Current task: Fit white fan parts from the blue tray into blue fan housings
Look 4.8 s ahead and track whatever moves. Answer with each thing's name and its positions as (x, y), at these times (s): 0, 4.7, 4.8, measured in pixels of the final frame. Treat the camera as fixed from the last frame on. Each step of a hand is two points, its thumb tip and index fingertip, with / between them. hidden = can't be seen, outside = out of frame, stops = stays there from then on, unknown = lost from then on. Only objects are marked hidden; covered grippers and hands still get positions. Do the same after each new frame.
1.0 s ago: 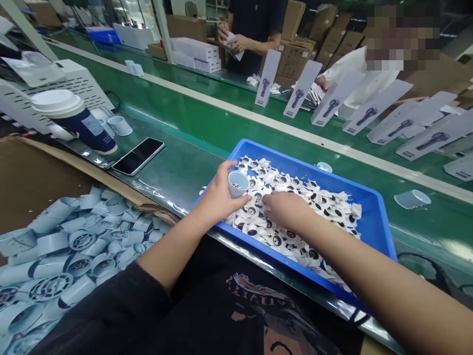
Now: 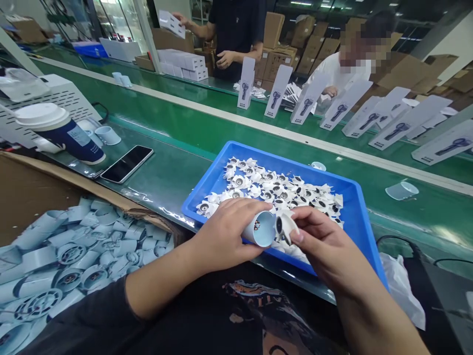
light blue fan housing: (261, 229) (370, 181) (370, 181)
left hand: (266, 241)/(272, 210) (244, 191)/(233, 172) (248, 197)/(239, 176)

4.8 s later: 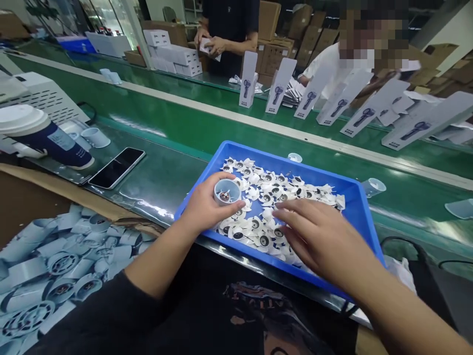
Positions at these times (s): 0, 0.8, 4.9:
light blue fan housing: (226, 192) (241, 205) (373, 186)
left hand: (245, 204)/(235, 181) (253, 226)/(243, 186) outside/(404, 316)
right hand: (275, 222)/(268, 212) (290, 229)/(279, 224) unknown

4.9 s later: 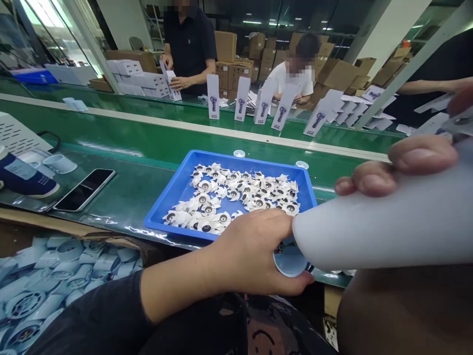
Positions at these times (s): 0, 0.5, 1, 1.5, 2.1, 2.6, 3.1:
light blue fan housing: (290, 257) (245, 226) (191, 197) (195, 202) (196, 201) (189, 205) (222, 237)
white fan impeller: hidden hidden hidden hidden hidden (247, 214) (227, 232)
left hand: (308, 279)/(298, 246) (256, 242)/(255, 210) (207, 201)/(200, 189) (208, 207)/(203, 191) (208, 209)/(199, 191) (205, 216)/(192, 188) (235, 240)/(233, 221)

